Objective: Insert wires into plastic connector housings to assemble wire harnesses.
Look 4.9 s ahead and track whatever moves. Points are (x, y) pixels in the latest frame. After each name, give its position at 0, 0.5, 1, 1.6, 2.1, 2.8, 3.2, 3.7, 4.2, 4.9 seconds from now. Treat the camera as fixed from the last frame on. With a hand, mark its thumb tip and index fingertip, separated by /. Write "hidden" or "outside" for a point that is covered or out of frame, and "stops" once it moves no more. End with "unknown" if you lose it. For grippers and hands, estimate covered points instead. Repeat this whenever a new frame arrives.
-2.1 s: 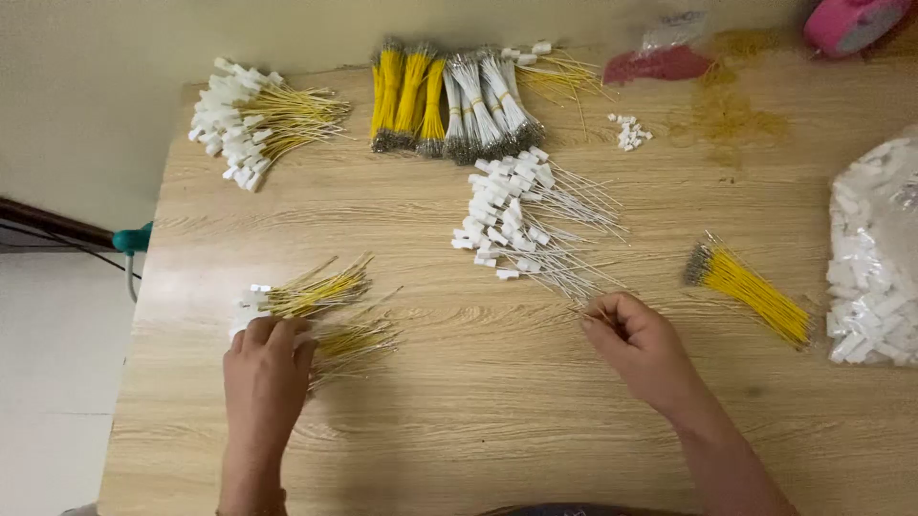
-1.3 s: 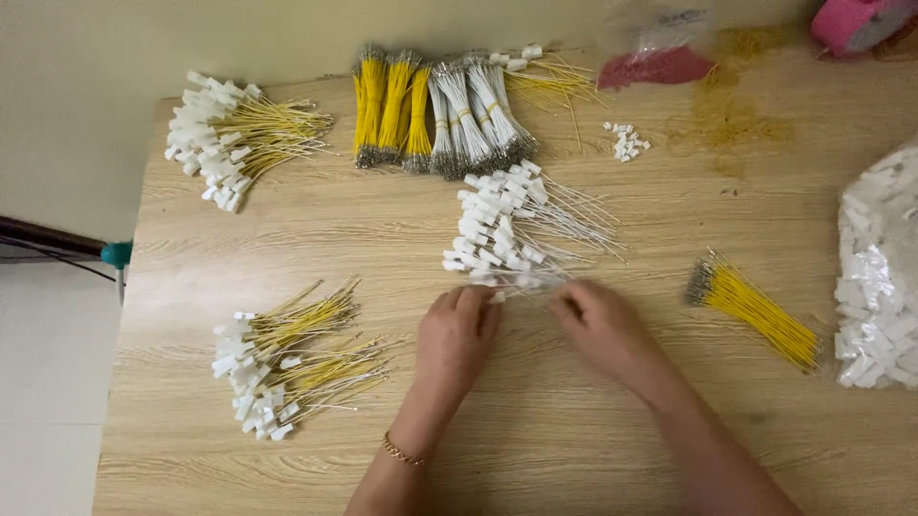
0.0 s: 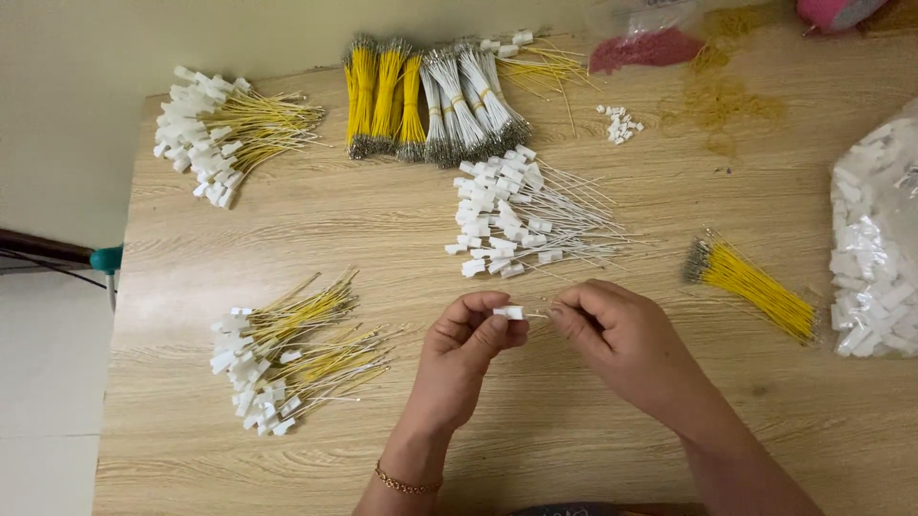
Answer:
white connector housing with wire: (509, 312) (517, 317) (519, 320) (508, 341) stops
white connector housing with wire: hidden hidden (471, 266) (465, 267) (488, 292) (507, 310) (511, 313) (528, 307) (514, 332) (516, 384)
few yellow wires: (545, 314) (552, 310) (547, 309) (542, 315) (541, 290) (534, 307) (549, 311) (555, 306) hidden hidden
small bunch of yellow wires: hidden hidden hidden hidden hidden hidden hidden hidden (733, 258) (827, 211)
left hand: (500, 317)/(509, 304) (508, 323)/(515, 308) (511, 325)/(519, 314) (470, 277)/(459, 257) (489, 301)/(491, 285) (502, 314)/(510, 299) (506, 317)/(512, 306) (525, 318)/(528, 306) (519, 344)/(521, 326) (495, 276)/(489, 260)
right hand: (555, 318)/(558, 311) (549, 322)/(556, 317) (537, 322)/(551, 317) (544, 323)/(539, 310) (547, 305)/(540, 285) (540, 314)/(542, 300) (540, 318)/(548, 312) (560, 307)/(567, 301) (726, 265)/(744, 259) (820, 226)/(822, 211)

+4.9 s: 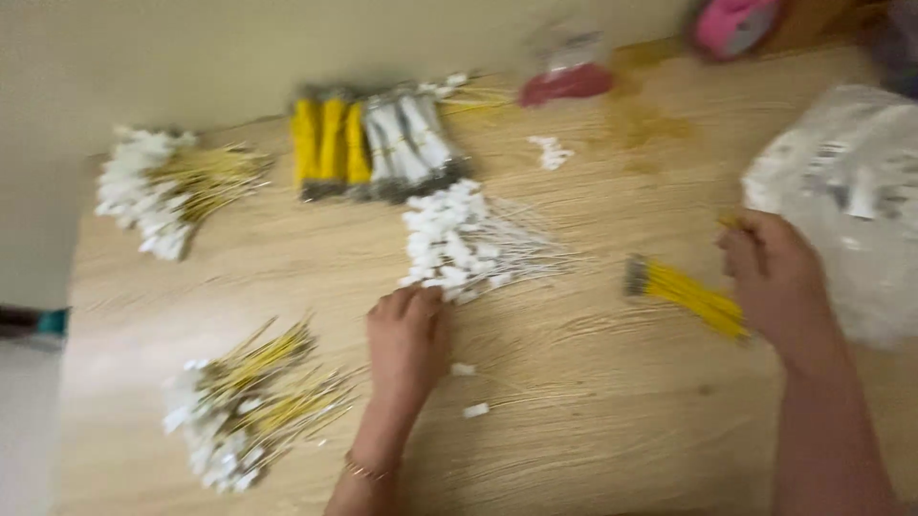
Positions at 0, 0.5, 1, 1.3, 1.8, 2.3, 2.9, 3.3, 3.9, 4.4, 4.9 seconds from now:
white connector housing with wire: hidden (452, 293) (454, 297) (461, 318) (459, 328) (470, 330) (469, 336) (462, 355) hidden hidden hidden
white connector housing with wire: hidden hidden hidden hidden hidden hidden hidden hidden (462, 303) (457, 341) (462, 341)
small bunch of yellow wires: (734, 225) (591, 280) (526, 298) (520, 309) (513, 321) (508, 329) (503, 330) (496, 340) (538, 311) (520, 327) (514, 336)
left hand: (445, 307)/(438, 292) (467, 298)/(449, 274) (455, 297)/(448, 288) (461, 326)/(458, 318) (449, 328)/(456, 314) (455, 332)/(463, 318) (455, 335)/(462, 324) (462, 355)/(467, 347) (466, 308)/(458, 300) (462, 344)/(463, 339) (460, 349)/(466, 332)
right hand: (730, 238)/(731, 225) (571, 296)/(561, 287) (506, 312)/(511, 309) (500, 322)/(498, 305) (495, 337)/(501, 321) (493, 343)/(493, 323) (487, 343)/(497, 331) (494, 347)/(505, 356) (521, 321)/(519, 316) (501, 344)/(501, 336) (496, 346)/(500, 332)

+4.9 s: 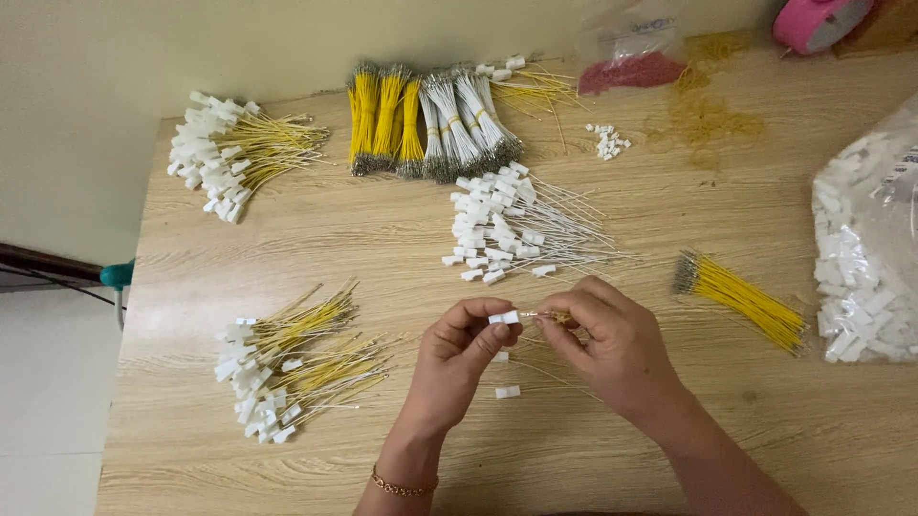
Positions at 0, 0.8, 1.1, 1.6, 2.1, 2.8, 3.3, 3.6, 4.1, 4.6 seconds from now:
white connector housing with wire: (544, 269) (544, 269) (544, 269) (544, 269) (544, 269) (544, 269) (544, 269) (560, 249) (534, 300) (512, 314)
small bunch of yellow wires: (559, 317) (551, 329) (548, 329) (548, 329) (547, 332) (603, 276) (610, 289) (612, 285) (561, 303) (541, 310)
left hand: (502, 326)/(509, 310) (507, 334)/(516, 324) (506, 333)/(515, 323) (504, 332)/(513, 322) (508, 335)/(515, 325) (519, 306)/(514, 293) (544, 266)/(532, 257) (555, 263)/(544, 253) (537, 306)/(540, 302) (514, 311)/(521, 314)
right hand: (541, 325)/(545, 311) (534, 338)/(541, 328) (537, 339)/(541, 327) (535, 338)/(541, 330) (533, 338)/(537, 331) (603, 284)/(600, 271) (606, 302)/(604, 300) (609, 294)/(604, 295) (569, 315)/(563, 311) (544, 323)/(537, 320)

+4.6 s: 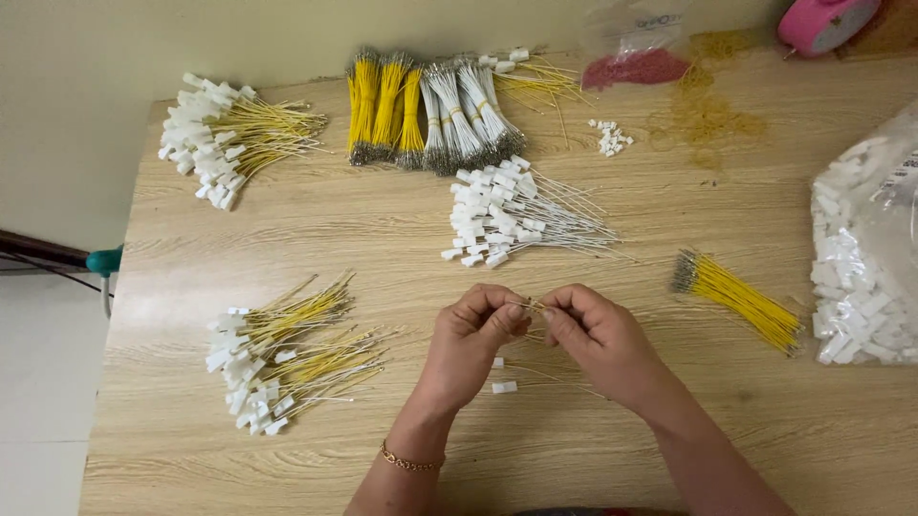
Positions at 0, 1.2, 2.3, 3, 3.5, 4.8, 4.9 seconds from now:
white connector housing with wire: (516, 310) (511, 315) (503, 323) (499, 314) stops
white connector housing with wire: hidden (472, 259) (472, 259) (473, 261) (483, 297) (515, 322) (516, 322)
small bunch of yellow wires: (544, 307) (560, 312) (546, 309) (565, 293) (558, 309) (548, 316) (547, 316)
left hand: (517, 307)/(524, 310) (490, 306)/(499, 298) (495, 317)/(498, 310) (471, 270)/(466, 261) (480, 306)/(489, 290) (506, 322)/(519, 312) (507, 322)/(520, 312)
right hand: (547, 319)/(539, 316) (546, 324)/(552, 316) (544, 313)/(542, 310) (555, 304)/(551, 296) (542, 322)/(545, 314) (536, 326)/(543, 323) (533, 325)/(540, 321)

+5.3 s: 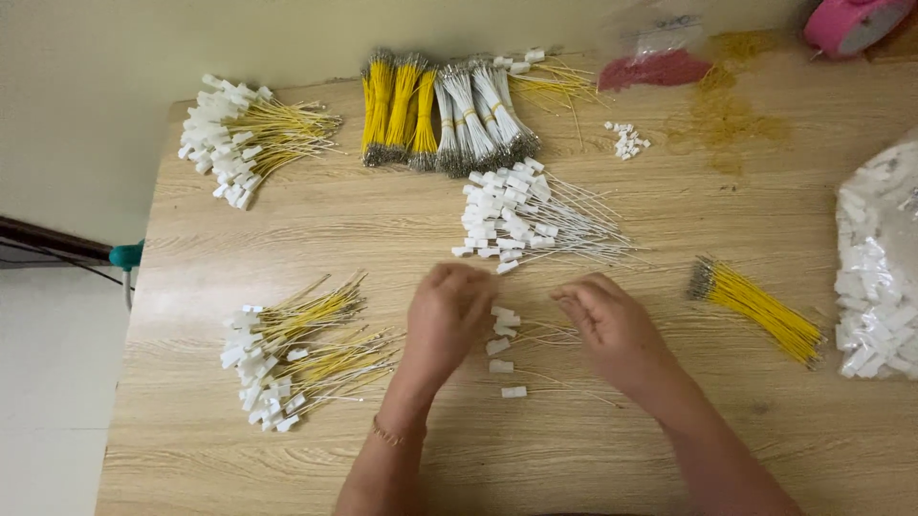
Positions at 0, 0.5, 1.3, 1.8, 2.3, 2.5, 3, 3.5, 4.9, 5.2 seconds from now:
white connector housing with wire: (506, 267) (499, 270) (509, 311) (511, 316) (515, 318) (526, 318) (530, 310) hidden hidden hidden
small bunch of yellow wires: (562, 297) (560, 297) (553, 311) (547, 316) (558, 316) (557, 316) hidden hidden hidden hidden
small bunch of yellow wires: hidden hidden hidden hidden hidden hidden hidden (729, 286) (570, 302) (568, 305)
left hand: (489, 295)/(486, 281) (490, 280)/(486, 268) (502, 313)/(507, 299) (503, 319)/(506, 308) (510, 324)/(516, 313) (516, 323)/(524, 313) (515, 319)/(528, 307) (510, 331)/(510, 317) (499, 304)/(502, 293) (497, 308)/(506, 296)
right hand: (562, 305)/(555, 299) (562, 306)/(560, 296) (550, 321)/(556, 310) (551, 328)/(553, 315) (552, 324)/(553, 314) (547, 326)/(551, 319) (582, 302)/(584, 295) (733, 292)/(742, 283) (557, 319)/(560, 308) (550, 322)/(556, 311)

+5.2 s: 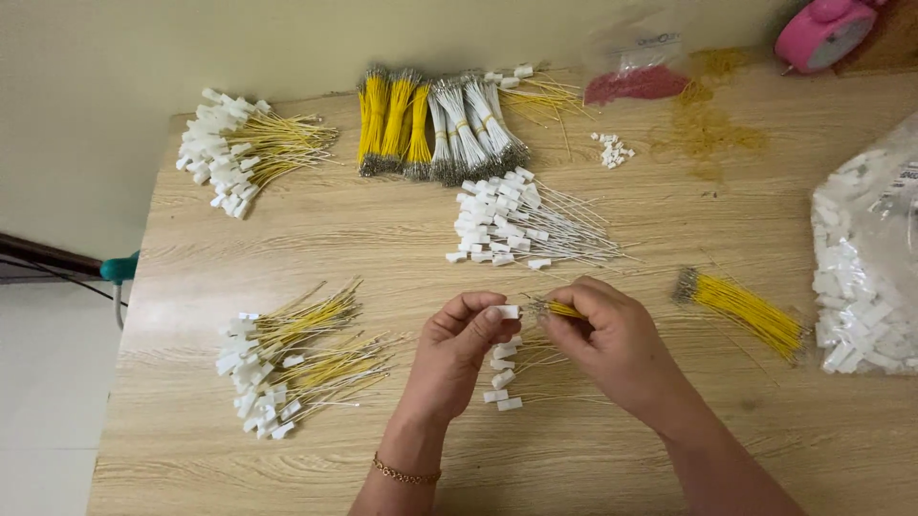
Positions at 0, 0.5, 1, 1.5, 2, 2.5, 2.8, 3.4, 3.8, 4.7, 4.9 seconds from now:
white connector housing with wire: (506, 311) (507, 314) (512, 316) (513, 318) (516, 325) (486, 323) (486, 323) hidden hidden hidden hidden
white connector housing with wire: hidden hidden hidden (481, 257) (481, 257) (481, 257) (479, 255) (507, 309) (512, 315) (501, 311) (512, 314)
small bunch of yellow wires: (561, 308) (569, 302) (557, 309) (553, 308) (544, 305) (577, 279) (585, 282) (568, 302) stops
left hand: (492, 312)/(501, 300) (496, 312)/(504, 303) (500, 315)/(506, 304) (503, 318)/(510, 306) (511, 327)/(516, 320) (476, 261)/(467, 246) (475, 263)/(471, 249) (511, 318)/(515, 301) (508, 313)/(516, 313) (504, 311)/(510, 301) (500, 311)/(511, 303)
right hand: (544, 324)/(549, 314) (553, 310)/(555, 312) (545, 319)/(554, 321) (541, 322)/(548, 321) (538, 318)/(540, 322) (574, 296)/(574, 292) (567, 299)/(560, 298) (542, 317)/(545, 316) (539, 319)/(536, 321) (540, 320)/(539, 322) (543, 323)/(545, 323)

